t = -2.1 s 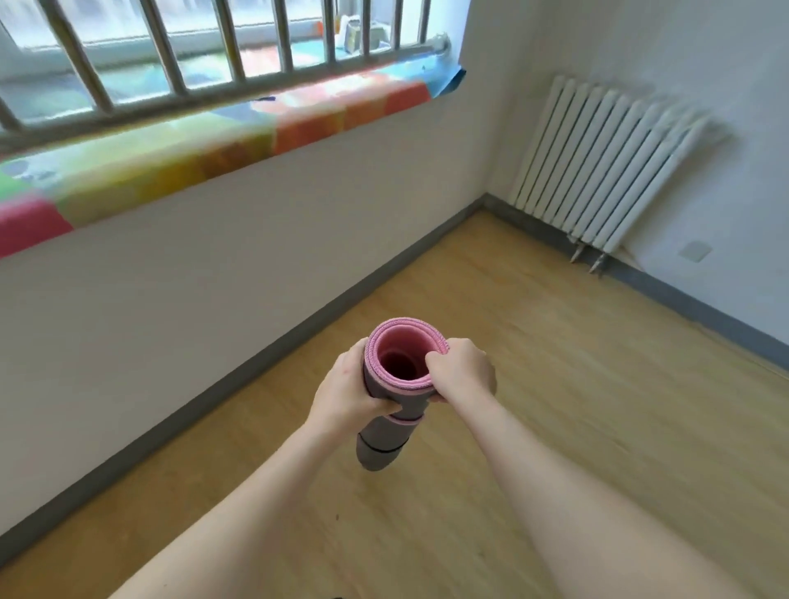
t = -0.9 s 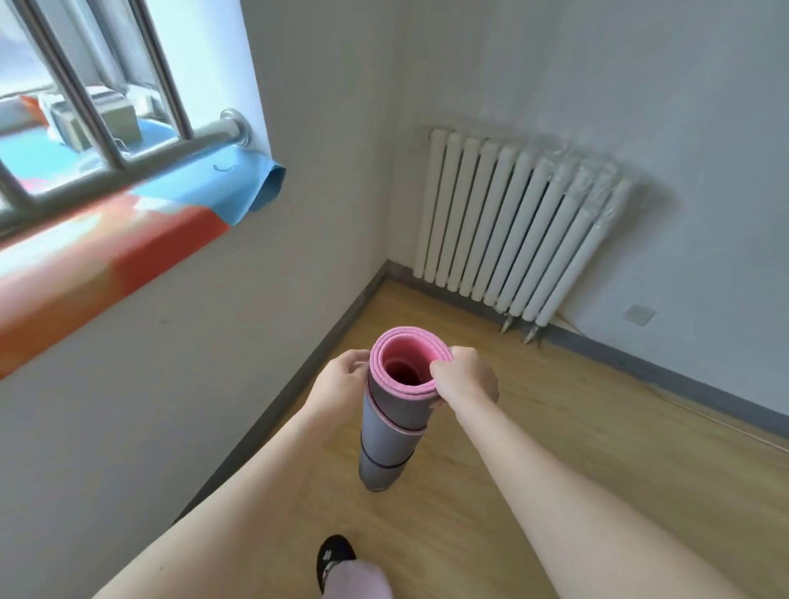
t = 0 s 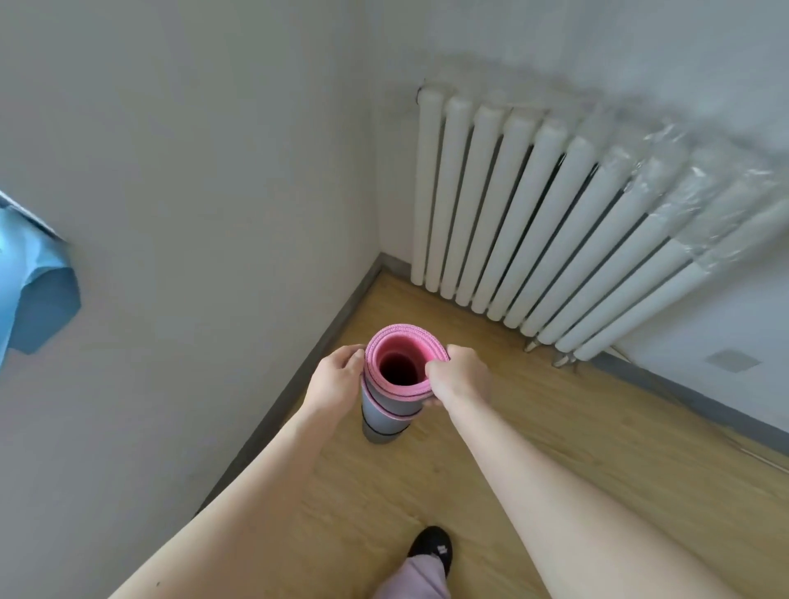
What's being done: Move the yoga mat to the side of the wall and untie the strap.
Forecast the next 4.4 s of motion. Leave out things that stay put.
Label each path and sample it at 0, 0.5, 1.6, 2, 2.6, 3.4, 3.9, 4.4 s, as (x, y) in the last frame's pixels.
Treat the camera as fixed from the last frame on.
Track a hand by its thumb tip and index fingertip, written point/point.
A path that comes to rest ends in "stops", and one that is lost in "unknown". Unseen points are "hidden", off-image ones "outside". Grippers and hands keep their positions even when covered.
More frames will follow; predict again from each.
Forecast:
gray and pink yoga mat: (394, 393) (413, 337) (564, 446) (517, 459) (476, 461) (463, 464) (456, 472) (463, 454)
black strap: (383, 433) (395, 378) (525, 436) (493, 447) (466, 455) (467, 461) (463, 472) (470, 456)
left hand: (358, 349)/(372, 346) (386, 295)/(400, 294) (623, 449)/(620, 428) (605, 486)/(604, 462) (550, 487)/(549, 470) (472, 457)/(467, 426) (445, 483)/(454, 451) (452, 467)/(465, 428)
right hand: (443, 371)/(434, 369) (442, 295)/(444, 279) (661, 441)/(672, 456) (634, 484)/(645, 491) (588, 499)/(599, 511) (480, 453)/(491, 451) (477, 499)/(484, 465) (467, 451)/(468, 438)

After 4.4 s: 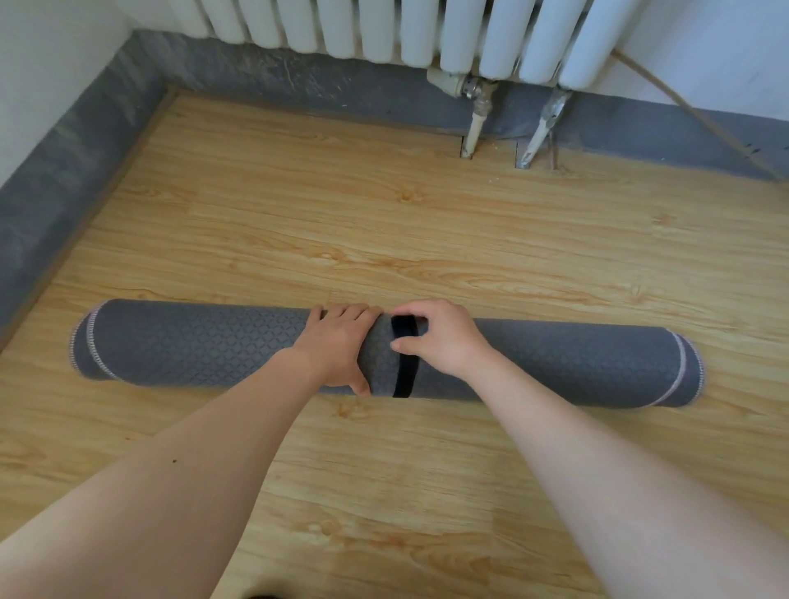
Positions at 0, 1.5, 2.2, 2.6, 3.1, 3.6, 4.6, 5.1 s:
gray and pink yoga mat: (385, 356) (391, 358) (386, 344) (386, 346) (388, 345) (391, 345) (395, 352) (409, 329)
black strap: (406, 358) (416, 362) (411, 350) (412, 350) (412, 350) (403, 409) stops
left hand: (370, 393)/(380, 305) (368, 394)/(410, 308) (373, 371)/(409, 300) (372, 375)/(411, 302) (371, 372)/(411, 301) (372, 378)/(399, 298) (360, 385)/(378, 297) (380, 326)/(361, 290)
right hand: (389, 343)/(387, 315) (424, 400)/(424, 389) (413, 347)/(407, 322) (404, 345)/(411, 325) (418, 357)/(414, 354) (436, 332)/(430, 317) (417, 380)/(412, 308) (430, 353)/(427, 280)

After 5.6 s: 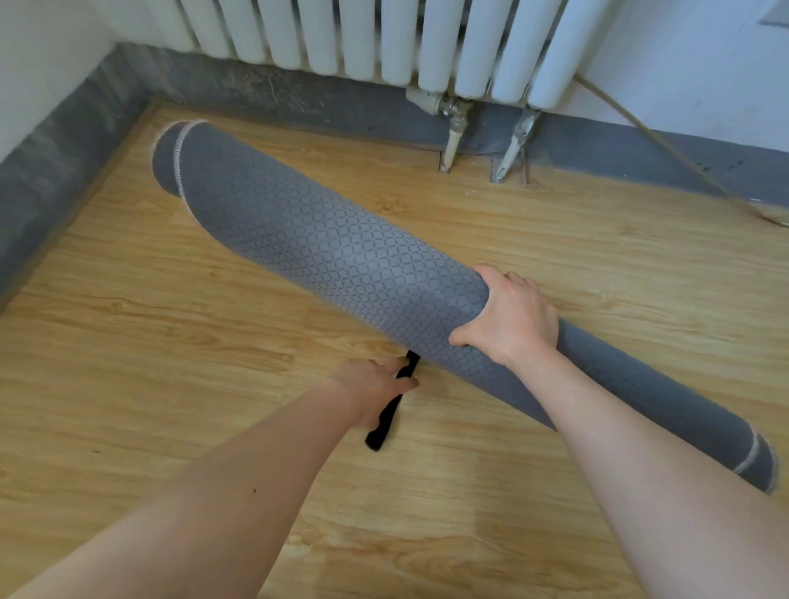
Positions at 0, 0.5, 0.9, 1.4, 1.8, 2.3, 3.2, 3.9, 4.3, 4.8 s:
gray and pink yoga mat: (438, 309) (441, 277) (401, 288) (385, 322) (386, 329) (385, 342) (379, 345) (380, 326) (367, 324) (367, 324)
black strap: (393, 401) (392, 375) (343, 478) (318, 438) (316, 428) (338, 378) (337, 346) (340, 321) (330, 321) (350, 278)
left hand: (373, 411)/(415, 375) (360, 433)/(364, 408) (354, 435)/(345, 430) (359, 390)/(347, 391) (366, 381)/(347, 385) (367, 341)/(348, 343) (347, 377)/(337, 288) (335, 268)/(352, 296) (318, 275)/(363, 298) (342, 276)/(352, 297)
right hand: (448, 337)/(468, 269) (450, 317)/(476, 250) (418, 320)/(427, 256) (400, 361)/(403, 283) (382, 367)/(400, 270) (392, 381)/(405, 279) (418, 394)/(412, 306) (403, 375)/(402, 275) (347, 339)/(352, 310) (370, 273)/(373, 275)

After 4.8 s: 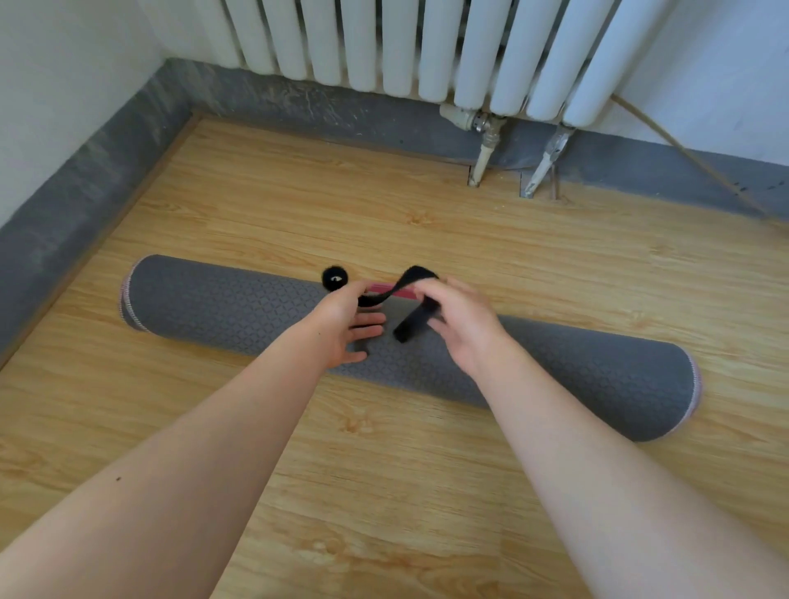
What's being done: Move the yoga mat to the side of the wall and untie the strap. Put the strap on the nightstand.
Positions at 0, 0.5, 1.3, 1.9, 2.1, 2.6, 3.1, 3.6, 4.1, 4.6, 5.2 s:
black strap: (392, 290) (466, 318) (493, 301) (475, 328) (488, 320) outside hidden hidden hidden hidden hidden
left hand: (378, 287)/(386, 308) (403, 315)/(388, 314) (390, 319)/(379, 285) (402, 332)/(388, 284) (416, 312)/(415, 277) (572, 194)/(585, 142) unknown
right hand: (408, 285)/(411, 288) (481, 272)/(475, 269) (511, 311)/(496, 293) (471, 296)/(485, 316) (476, 275)/(495, 301) (718, 238)/(700, 212) unknown

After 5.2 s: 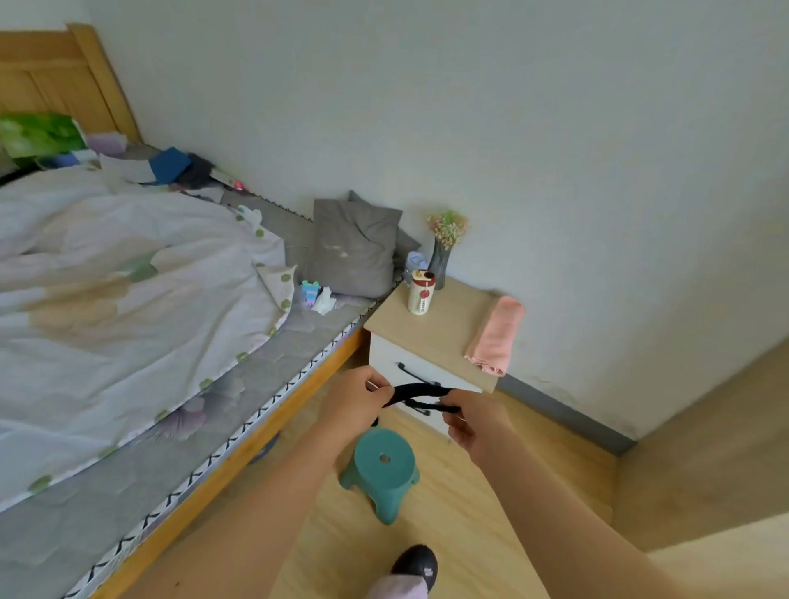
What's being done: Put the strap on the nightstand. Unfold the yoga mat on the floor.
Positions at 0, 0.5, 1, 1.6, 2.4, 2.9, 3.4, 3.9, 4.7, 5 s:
black strap: (413, 394) (463, 304) (464, 285) (452, 289) hidden hidden hidden hidden hidden hidden
left hand: (394, 388)/(393, 392) (440, 326)/(444, 322) (442, 311)/(441, 303) (467, 320)/(474, 312) outside unknown
right hand: (441, 410)/(444, 407) (467, 325)/(460, 314) (466, 314)/(456, 306) (484, 342)/(475, 333) outside unknown

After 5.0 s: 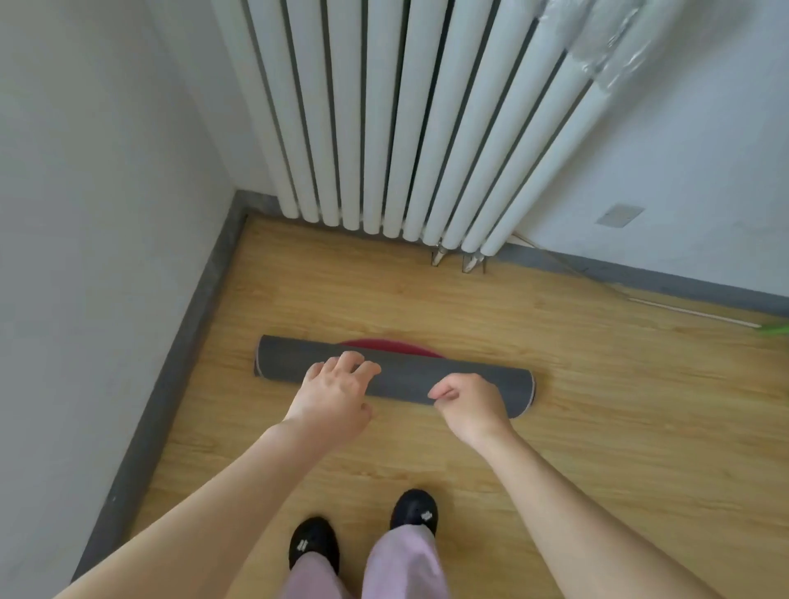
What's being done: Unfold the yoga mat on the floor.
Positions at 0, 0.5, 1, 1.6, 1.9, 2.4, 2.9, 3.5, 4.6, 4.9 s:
gray and pink yoga mat: (394, 372) (394, 372) (393, 377) (387, 405) (384, 410) (381, 427) (377, 450) (375, 467) (367, 525) (365, 534)
left hand: (366, 391)/(380, 353) (385, 364)/(382, 336) (380, 376)/(378, 351) (375, 410)/(375, 382) (369, 428)/(370, 398) (359, 459)/(362, 427) (360, 523)/(359, 484) (338, 572)/(340, 538) outside outside
right hand: (449, 393)/(427, 392) (423, 371)/(422, 358) (422, 396)/(423, 365) (419, 430)/(416, 408) (414, 448)/(414, 424) (412, 492)/(408, 465) (404, 534)/(408, 487) (397, 578)/(393, 568) outside outside

